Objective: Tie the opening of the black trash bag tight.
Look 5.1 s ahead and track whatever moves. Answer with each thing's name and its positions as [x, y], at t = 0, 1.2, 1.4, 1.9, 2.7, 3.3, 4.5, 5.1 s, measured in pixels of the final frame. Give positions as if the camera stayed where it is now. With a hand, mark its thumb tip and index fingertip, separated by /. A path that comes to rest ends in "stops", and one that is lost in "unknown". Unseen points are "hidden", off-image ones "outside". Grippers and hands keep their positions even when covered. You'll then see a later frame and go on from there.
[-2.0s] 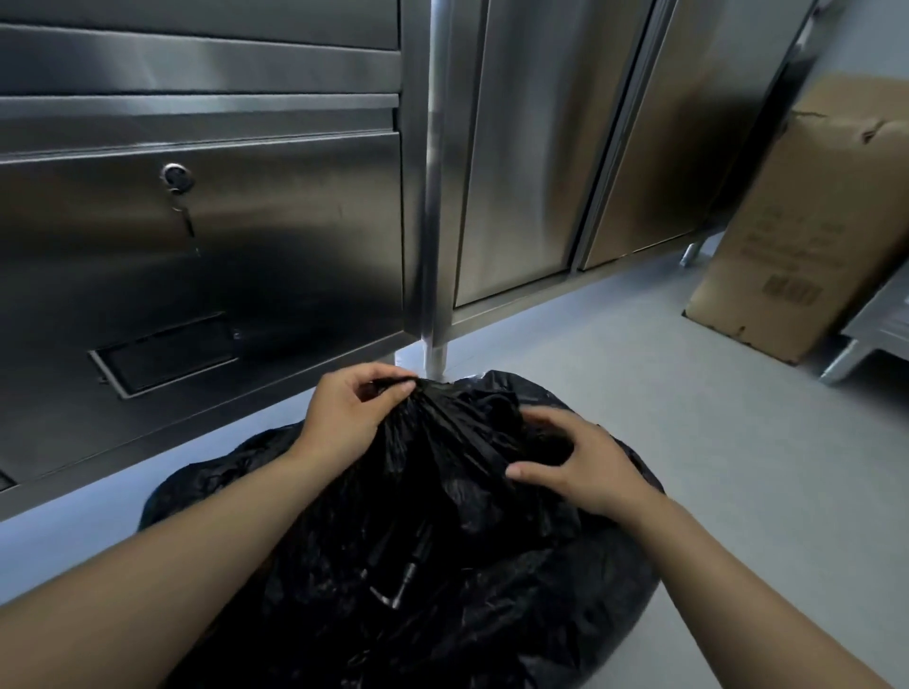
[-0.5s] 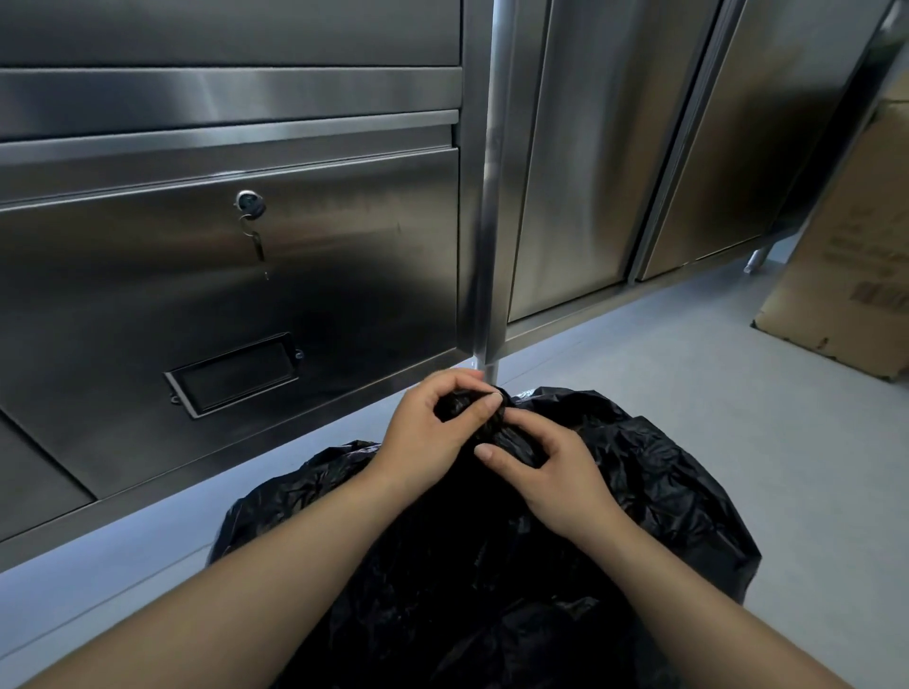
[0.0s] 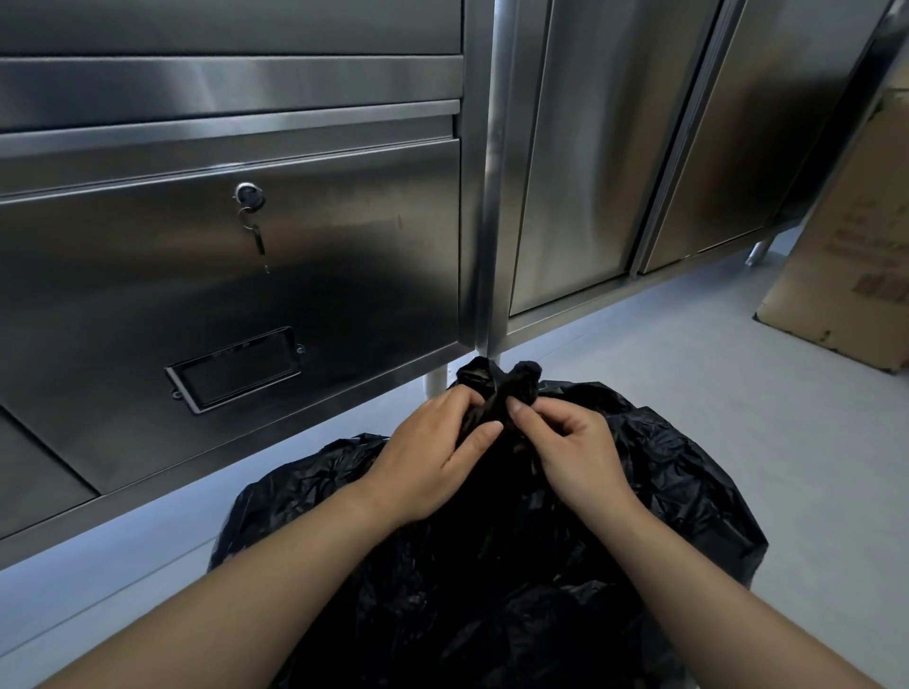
black trash bag: [490, 540] [496, 549] [496, 549] [496, 559] [497, 567] [495, 569] [478, 583] [500, 569]
left hand: [502, 421]/[492, 415] [481, 420]/[508, 385] [490, 417]/[520, 388] [515, 446]/[519, 421] [514, 449]/[513, 450] [509, 420]/[508, 426] [456, 447]/[444, 443] [557, 483]/[549, 454]
right hand: [508, 401]/[517, 442] [520, 417]/[517, 402] [533, 411]/[522, 396] [529, 415]/[521, 422] [529, 427]/[519, 448] [495, 444]/[498, 433] [586, 447]/[593, 445] [573, 428]/[572, 424]

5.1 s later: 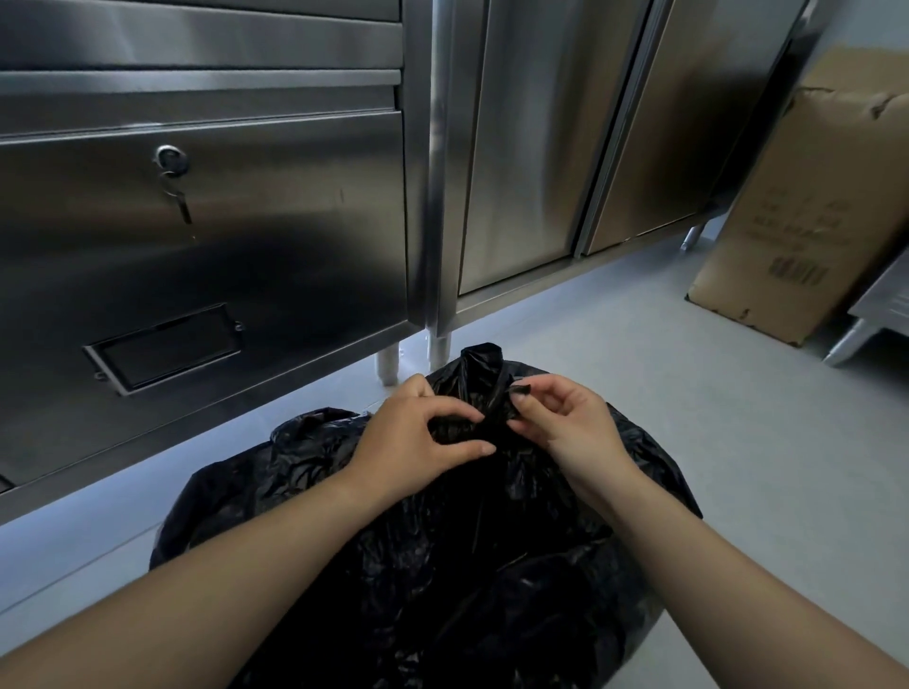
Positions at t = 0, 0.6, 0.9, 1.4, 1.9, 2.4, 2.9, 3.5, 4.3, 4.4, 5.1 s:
black trash bag: [440, 528] [439, 536] [445, 540] [430, 590] [434, 586] [420, 575] [439, 551] [440, 557] [433, 587] [419, 574] [451, 563]
left hand: [494, 446]/[487, 420] [478, 414]/[478, 416] [449, 417]/[449, 404] [428, 445]/[426, 438] [428, 495]/[438, 488] [336, 452]/[341, 455] [397, 372]/[397, 353] [453, 354]/[474, 370] [402, 427]/[412, 460] [360, 414]/[371, 445] [431, 383]/[461, 407]
right hand: [510, 395]/[509, 391] [465, 429]/[460, 386] [469, 420]/[464, 402] [492, 433]/[489, 422] [520, 523]/[513, 509] [612, 496]/[620, 495] [542, 415]/[542, 408] [553, 392]/[546, 400] [543, 467]/[546, 485] [581, 453]/[581, 471] [502, 409]/[502, 418]

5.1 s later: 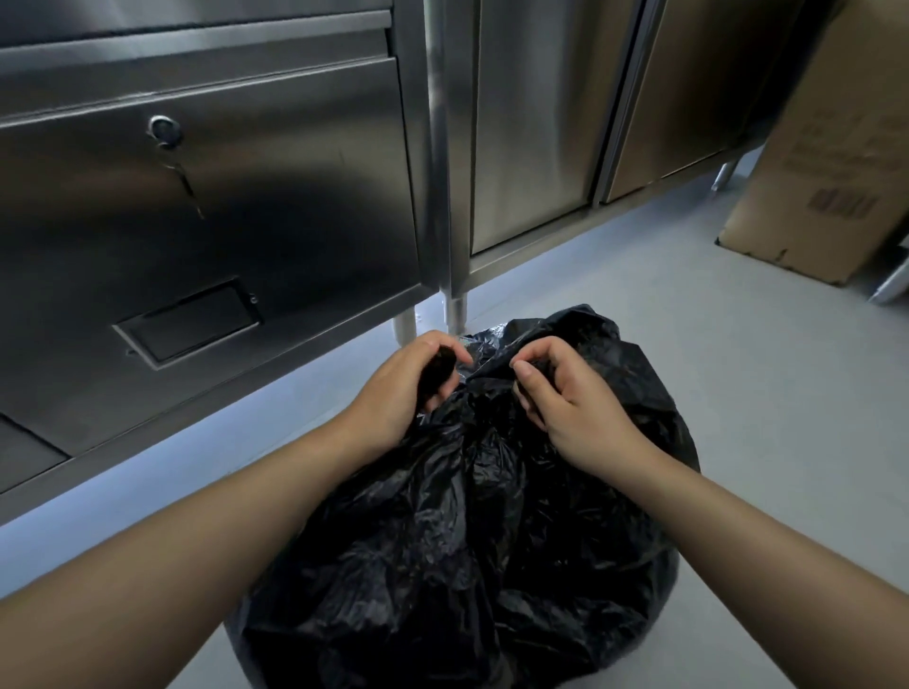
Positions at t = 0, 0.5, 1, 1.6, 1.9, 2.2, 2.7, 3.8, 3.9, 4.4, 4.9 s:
black trash bag: [469, 511] [447, 529] [441, 520] [466, 512] [468, 498] [480, 489] [478, 494] [461, 515] [451, 513] [448, 506] [451, 497]
left hand: [440, 340]/[472, 363] [423, 396]/[424, 401] [368, 368]/[367, 378] [460, 380]/[475, 371] [466, 380]/[469, 354] [483, 390]/[480, 388] [493, 399]/[492, 384] [400, 471]/[405, 472] [391, 468]/[396, 467] [406, 482]/[403, 474] [392, 511]/[394, 451]
right hand: [514, 363]/[514, 371] [559, 405]/[561, 412] [595, 388]/[592, 390] [505, 384]/[503, 379] [497, 393]/[497, 372] [486, 418]/[491, 379] [484, 407]/[500, 399] [441, 533]/[434, 443] [427, 544]/[401, 440] [405, 524]/[392, 472] [440, 450]/[453, 436]

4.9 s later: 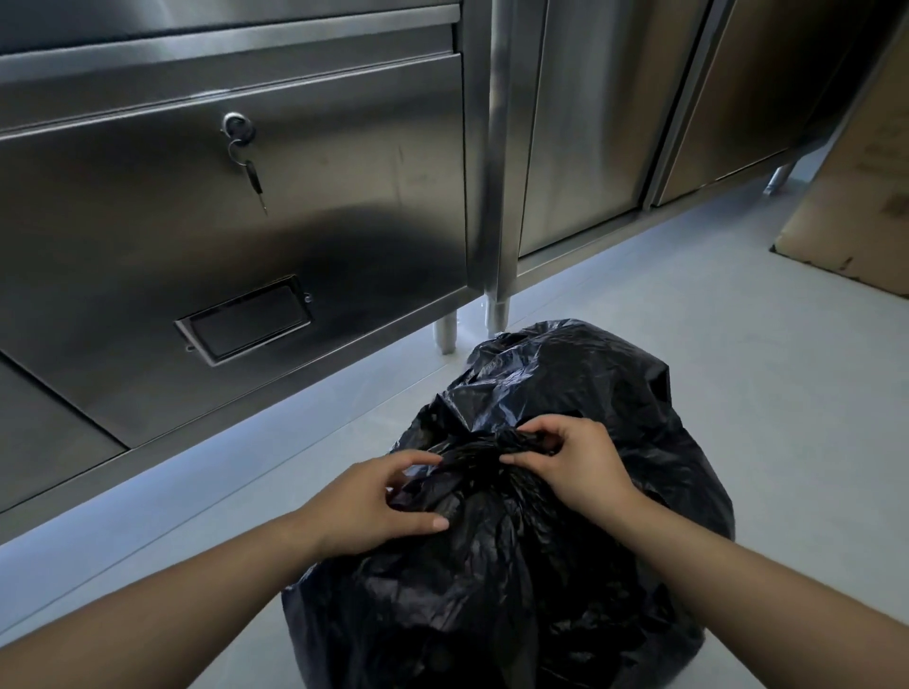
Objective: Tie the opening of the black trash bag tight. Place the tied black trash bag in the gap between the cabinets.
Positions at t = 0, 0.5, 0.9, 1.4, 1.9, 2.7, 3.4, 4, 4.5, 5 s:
black trash bag: [511, 511] [547, 494] [547, 502] [517, 505] [481, 442] hidden hidden hidden hidden hidden
left hand: [452, 524]/[450, 459] [483, 408]/[493, 415] [515, 457]/[496, 415] [450, 488]/[453, 446] [344, 351]/[356, 349] unknown
right hand: [498, 461]/[511, 447] [505, 468]/[513, 443] [507, 503]/[512, 445] [432, 533]/[432, 432] [396, 439]/[412, 396] unknown

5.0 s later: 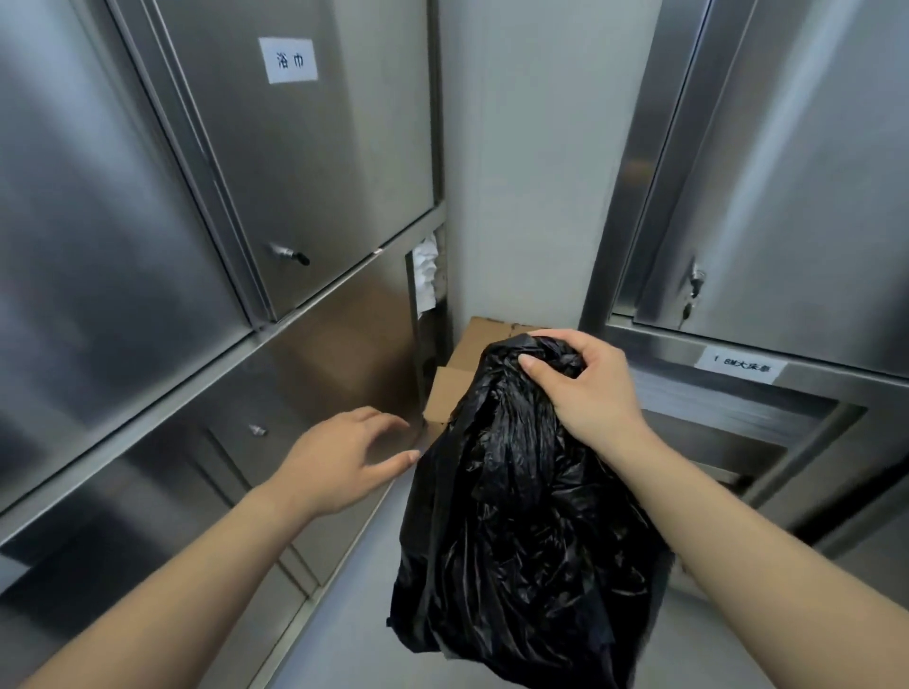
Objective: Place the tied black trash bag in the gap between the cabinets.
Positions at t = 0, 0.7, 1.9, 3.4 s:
black trash bag: [528, 519] [428, 293] [496, 178] [505, 240]
left hand: [420, 452]/[412, 423] [345, 248]/[353, 241] [437, 175]/[440, 172] [481, 210]/[477, 206]
right hand: [518, 356]/[524, 344] [467, 158]/[471, 150] [538, 84]/[540, 76] [539, 204]/[551, 197]

